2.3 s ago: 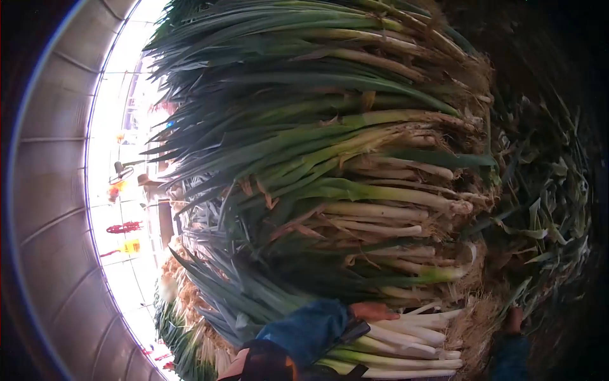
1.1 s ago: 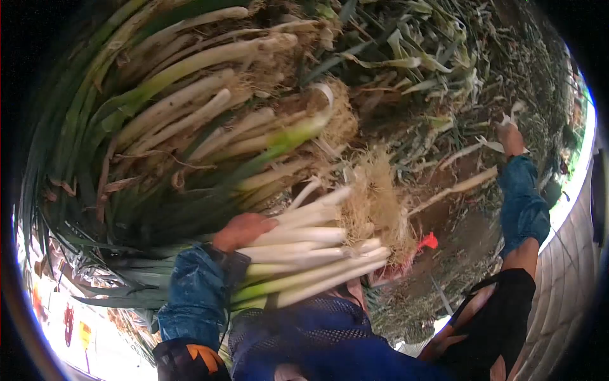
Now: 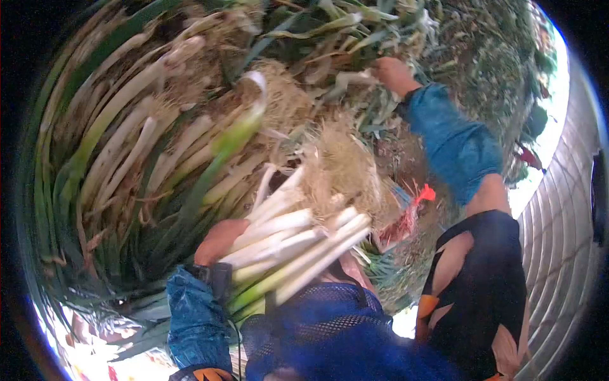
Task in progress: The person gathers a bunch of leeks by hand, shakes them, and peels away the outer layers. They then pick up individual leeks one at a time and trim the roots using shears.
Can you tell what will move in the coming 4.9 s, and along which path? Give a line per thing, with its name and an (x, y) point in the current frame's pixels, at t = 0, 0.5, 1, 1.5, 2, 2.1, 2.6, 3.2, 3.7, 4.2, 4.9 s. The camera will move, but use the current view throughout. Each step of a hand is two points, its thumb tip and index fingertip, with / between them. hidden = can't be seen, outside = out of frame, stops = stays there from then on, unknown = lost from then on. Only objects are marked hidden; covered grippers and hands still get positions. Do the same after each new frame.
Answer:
bunch of peeled leeks: (243, 274) (254, 272) (253, 277) (248, 280) (243, 275) (244, 275) (242, 278) (246, 284) (197, 293) (192, 297) (233, 275)
strip of leek skin: (352, 81) (376, 136) hidden hidden hidden hidden hidden hidden hidden hidden hidden
left hand: (245, 225)/(245, 232) (242, 216)/(247, 225) (245, 215)/(249, 225) (240, 213)/(246, 222) (242, 215)/(247, 224) (240, 212)/(249, 222) (244, 221)/(250, 226) (250, 240)/(246, 241) (254, 259)/(252, 247) (194, 377)/(204, 355) (251, 289)/(256, 282)
right hand: (366, 73)/(375, 66) (398, 127)/(398, 123) (380, 156)/(379, 151) (360, 173)/(360, 166) (380, 165)/(370, 141) (319, 223)/(300, 197) (394, 76)/(398, 68) (343, 117)/(345, 115) (229, 268)/(229, 258) (231, 280)/(234, 267) (242, 255)/(252, 240)

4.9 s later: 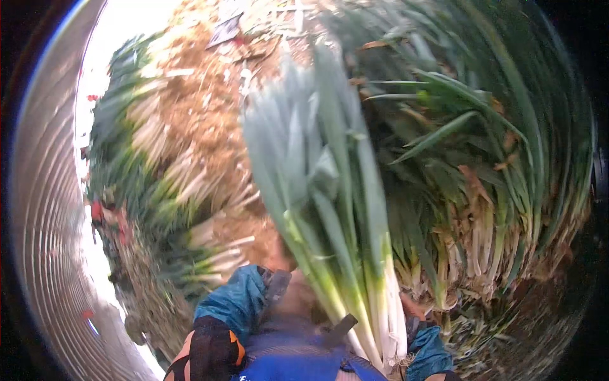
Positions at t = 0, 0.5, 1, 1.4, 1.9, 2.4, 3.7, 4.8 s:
bunch of peeled leeks: (343, 248) (362, 265) (331, 252) (233, 290) (217, 349) (199, 274) (208, 240) (209, 268)
left hand: (311, 249)/(310, 252) (319, 292)/(322, 293) (279, 338)/(286, 339) (261, 355)/(269, 356) (219, 324)/(227, 323) (182, 279)/(187, 273) (177, 255)/(174, 261) (157, 201)/(156, 202)
right hand: (395, 293)/(388, 292) (352, 324)/(364, 312) (257, 354)/(268, 325) (169, 347)/(170, 318) (156, 334)/(156, 322) (152, 253)/(158, 250) (175, 240)/(169, 237) (174, 182)/(165, 176)

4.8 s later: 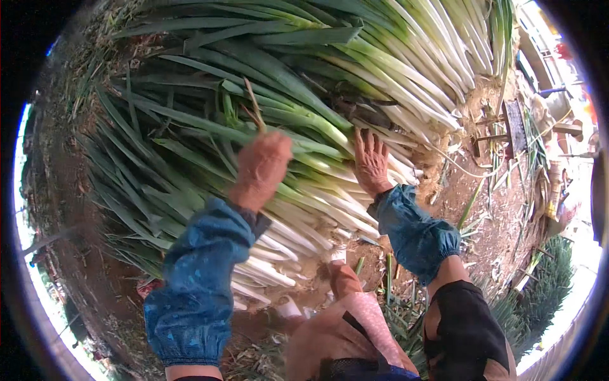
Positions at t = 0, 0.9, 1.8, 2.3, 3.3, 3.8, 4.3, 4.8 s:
metal shears: (373, 116) (369, 110) outside outside outside outside outside outside
left hand: (288, 155)/(285, 155) (208, 374)/(209, 374) outside outside outside outside outside outside
right hand: (348, 161)/(356, 128) (390, 128)/(388, 115) outside outside outside outside outside outside

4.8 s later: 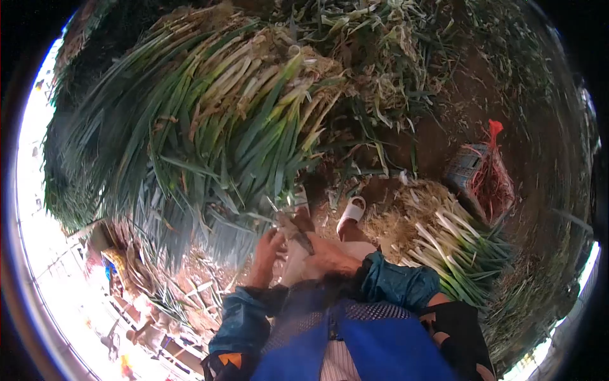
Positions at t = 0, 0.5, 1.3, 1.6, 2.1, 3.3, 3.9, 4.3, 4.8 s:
metal shears: (293, 231) (309, 117) (296, 149) (295, 136) (284, 139) (278, 150) (282, 137) (278, 145) (292, 128)
thin leek: hidden hidden (282, 127) (257, 157) (240, 179) (233, 191) (260, 177) (301, 143) (301, 143)
left hand: (279, 233)/(280, 231) (275, 154)/(273, 154) (281, 132)/(275, 129) (255, 164)/(250, 164) (237, 188)/(236, 186) (229, 202)/(232, 199) (254, 175)/(257, 166) (264, 127)/(262, 120) (267, 127)/(261, 125)
right hand: (304, 259)/(306, 241) (304, 141)/(319, 133) (293, 169)/(307, 159) (289, 161)/(305, 152) (280, 160)/(294, 153) (278, 171)/(287, 164) (282, 159)/(294, 149) (274, 170)/(288, 159) (283, 152)/(299, 144)

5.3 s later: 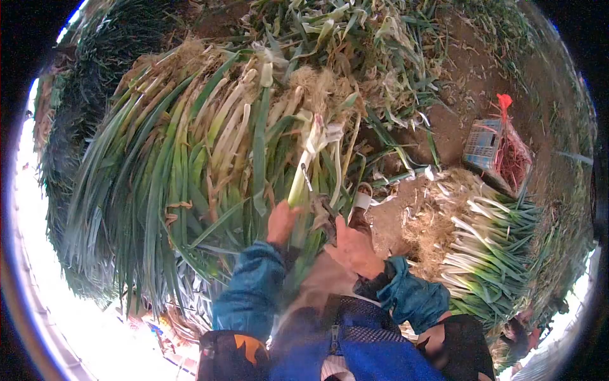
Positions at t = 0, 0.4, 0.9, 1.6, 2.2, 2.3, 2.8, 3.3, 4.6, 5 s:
metal shears: (322, 210) (319, 222) (312, 215) (324, 179) (334, 187) (339, 165) (315, 186) (305, 187) (303, 242) (293, 208)
thick leek: (294, 200) (288, 210) (280, 213) (296, 210) (306, 209) (311, 207) (305, 210) (308, 182) stops
long leek: hidden hidden hidden hidden hidden hidden hidden (255, 223) (278, 200) (268, 206)
left hand: (299, 209)/(292, 208) (296, 219)/(288, 218) (290, 222)/(286, 220) (300, 224)/(287, 222) (307, 226)/(301, 224) (310, 225)/(305, 224) (304, 222)/(300, 221) (249, 255)/(238, 246) (283, 214)/(273, 212) (275, 218)/(265, 216)
right hand: (328, 242)/(340, 223) (327, 252)/(339, 232) (318, 246)/(330, 228) (330, 204)/(338, 188) (341, 211)/(348, 199) (348, 190)/(355, 176) (325, 223)/(335, 201) (311, 216)/(320, 192) (321, 272)/(325, 243) (307, 241)/(314, 212)

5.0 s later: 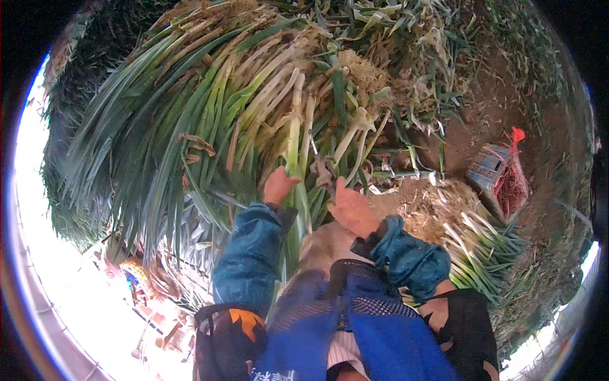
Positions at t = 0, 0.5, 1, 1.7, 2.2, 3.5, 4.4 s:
metal shears: (324, 172) (318, 154) (309, 147) (312, 140) (310, 150) (332, 174) (322, 219)
long leek: (293, 167) (286, 195) (287, 204) (291, 210) (295, 211) hidden (320, 188)
leek with loose skin: hidden hidden hidden hidden hidden (296, 147) (296, 172)
left hand: (298, 180)/(287, 176) (290, 210)/(289, 206) (288, 217)/(290, 213) (294, 224)/(293, 219) (299, 225)/(285, 222) (301, 167)/(289, 163) (304, 186)/(292, 183)
right hand: (330, 205)/(341, 181) (329, 182)/(334, 170) (323, 171)/(327, 160) (321, 165)/(331, 147) (318, 177)/(329, 161) (341, 217)/(356, 191) (337, 249)/(344, 220)

